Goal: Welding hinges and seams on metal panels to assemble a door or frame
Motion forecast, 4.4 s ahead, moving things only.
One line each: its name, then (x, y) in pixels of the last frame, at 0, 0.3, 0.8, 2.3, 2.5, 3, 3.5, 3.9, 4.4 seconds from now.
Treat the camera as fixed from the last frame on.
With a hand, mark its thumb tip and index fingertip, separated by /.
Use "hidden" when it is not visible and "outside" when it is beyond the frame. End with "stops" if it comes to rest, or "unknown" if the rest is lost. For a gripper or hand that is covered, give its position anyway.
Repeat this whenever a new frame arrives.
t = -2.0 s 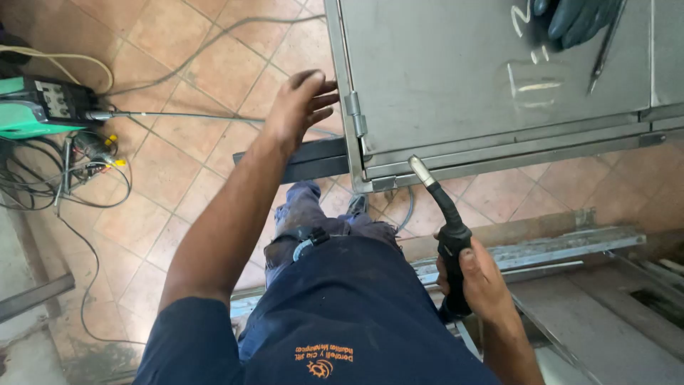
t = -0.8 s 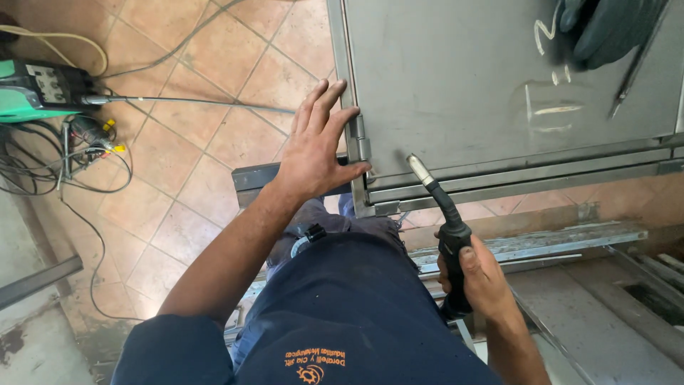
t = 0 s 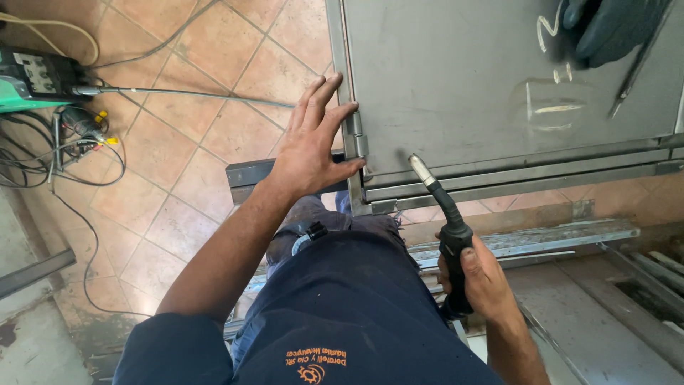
black MIG welding torch: (454, 233) (455, 233) (461, 234) (453, 237) (451, 239) (348, 271) (305, 259) (286, 239) (310, 204)
left hand: (359, 165)/(354, 107) (324, 88)/(318, 73) (361, 72)/(367, 77) (363, 73)/(366, 76) (363, 73)/(372, 74) (359, 67)/(363, 73) (359, 69)/(363, 70) (366, 75)/(364, 71) (367, 75)/(365, 72)
right hand: (467, 250)/(437, 237) (468, 251)/(437, 237) (471, 255)/(442, 241) (466, 255)/(435, 240) (461, 256)/(434, 238) (339, 286)/(337, 271) (288, 274)/(289, 264) (266, 251)/(273, 243) (292, 214)/(294, 214)

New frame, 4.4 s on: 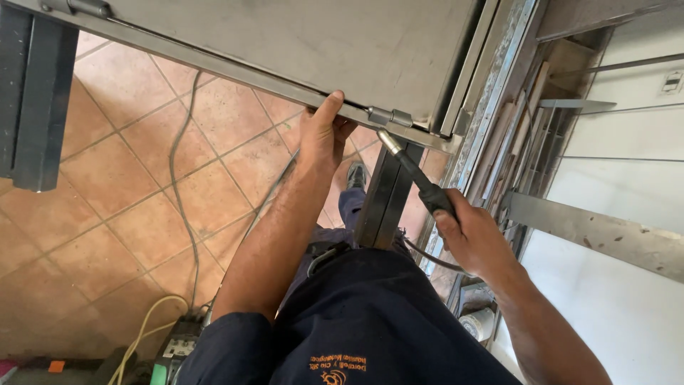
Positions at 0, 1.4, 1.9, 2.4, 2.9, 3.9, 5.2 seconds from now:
black MIG welding torch: (433, 196) (427, 187) (439, 194) (437, 199) (439, 248) (383, 233) (382, 211)
left hand: (342, 92)/(332, 91) (342, 92)/(333, 93) (345, 88)/(333, 85) (345, 88)/(332, 86) (340, 96)/(326, 92) (294, 82)/(303, 73) (297, 90)/(297, 85)
right hand: (438, 215)/(433, 213) (431, 208)/(431, 201) (444, 213)/(441, 205) (440, 221)/(437, 210) (440, 271)/(439, 256) (378, 248)/(385, 245) (379, 227)/(375, 230)

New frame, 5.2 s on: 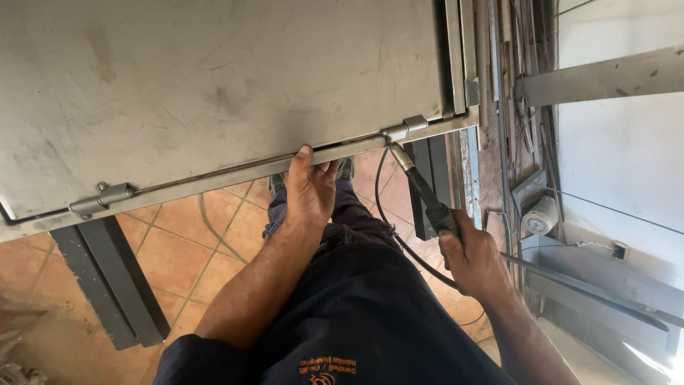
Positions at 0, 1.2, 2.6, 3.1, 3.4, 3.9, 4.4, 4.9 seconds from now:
left hand: (308, 149)/(300, 136) (309, 149)/(296, 136) (308, 148)/(292, 143) (309, 148)/(293, 141) (307, 146)/(292, 144) (302, 145)/(307, 147) (307, 143)/(312, 147) (307, 147)/(298, 130)
right hand: (446, 233)/(440, 232) (444, 230)/(439, 230) (449, 232)/(442, 235) (447, 228)/(438, 234) (444, 228)/(439, 238) (447, 229)/(442, 217) (451, 229)/(442, 219) (452, 240)/(442, 242)

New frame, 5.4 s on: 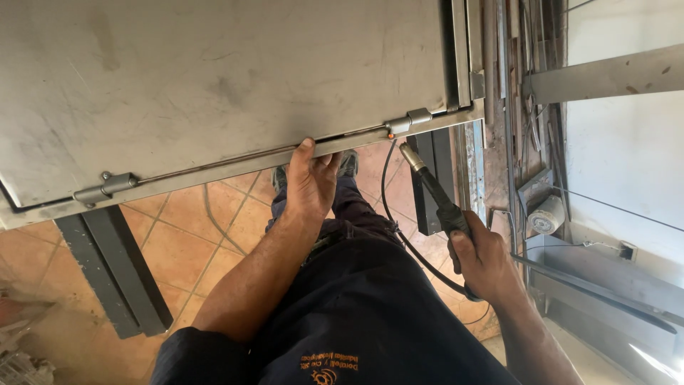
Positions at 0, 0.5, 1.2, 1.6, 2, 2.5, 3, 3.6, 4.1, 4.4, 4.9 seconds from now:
black MIG welding torch: (449, 215) (494, 228) (615, 177) (620, 85) outside outside outside (516, 7) (504, 16) (503, 15) (495, 20)
left hand: (309, 141)/(303, 125) (298, 134)/(309, 128) (373, 172)/(379, 149) (494, 143)/(493, 146) (445, 112)/(400, 128) (477, 137)/(470, 142) (470, 109)/(453, 103) (462, 99)/(443, 103) (463, 99)/(443, 104) (464, 100)/(453, 107) (466, 100)/(457, 109)
right hand: (458, 232)/(446, 233) (499, 243)/(485, 249) (642, 195)/(604, 188) (652, 97)/(605, 101) outside/(561, 14) outside outside outside/(525, 12) (522, 4)/(520, 16) (521, 3)/(520, 16) (511, 5)/(514, 20)

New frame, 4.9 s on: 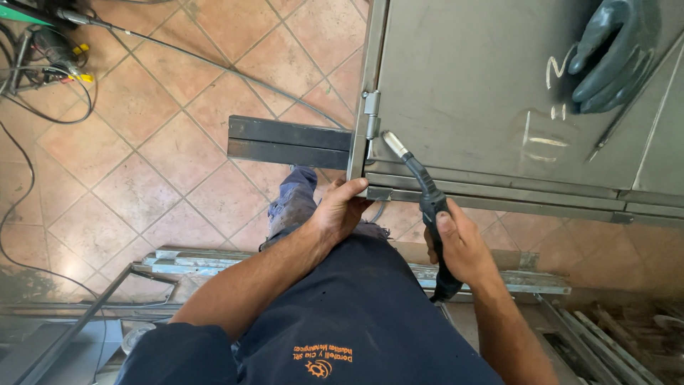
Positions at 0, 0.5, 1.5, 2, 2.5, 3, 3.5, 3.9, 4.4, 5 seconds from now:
black MIG welding torch: (433, 204) (434, 194) (441, 187) (443, 184) (451, 182) (458, 191) (478, 235) (462, 247) (433, 267) (390, 316)
left hand: (371, 177)/(359, 176) (372, 178)/(362, 173) (373, 177)/(362, 174) (374, 178)/(367, 170) (373, 181)/(367, 180) (375, 177)/(367, 171) (367, 174)/(361, 167) (360, 168)/(359, 165) (327, 205)/(340, 213) (330, 283)/(332, 274)
right hand: (443, 213)/(425, 223) (445, 202)/(426, 213) (453, 186)/(429, 206) (455, 188)/(434, 209) (460, 173)/(444, 209) (475, 190)/(446, 206) (493, 241)/(452, 252) (475, 254)/(446, 259) (443, 276)/(418, 271) (393, 330)/(372, 309)

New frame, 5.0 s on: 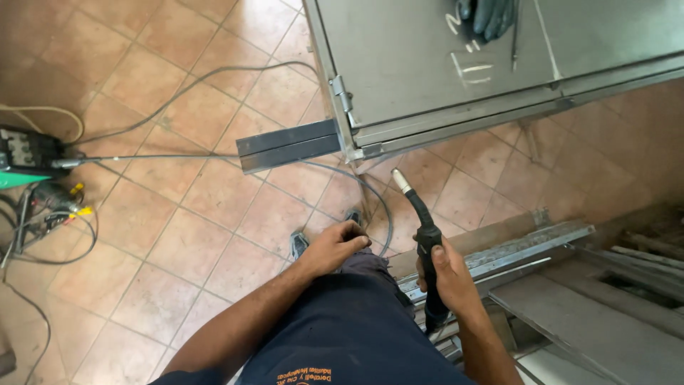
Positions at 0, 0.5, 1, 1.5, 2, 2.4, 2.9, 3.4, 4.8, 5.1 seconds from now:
black MIG welding torch: (429, 237) (464, 231) (509, 189) (422, 190) (257, 172) (169, 34) outside outside outside outside
left hand: (368, 239)/(366, 238) (404, 222)/(407, 228) (483, 199)/(480, 202) (374, 212)/(378, 211) (198, 186)/(212, 187) (101, 30)/(119, 43) outside outside outside outside
right hand: (436, 242)/(412, 245) (474, 237)/(448, 230) (527, 191)/(485, 195) (433, 190)/(403, 194) (257, 180)/(251, 176) (150, 31)/(170, 40) outside outside outside outside

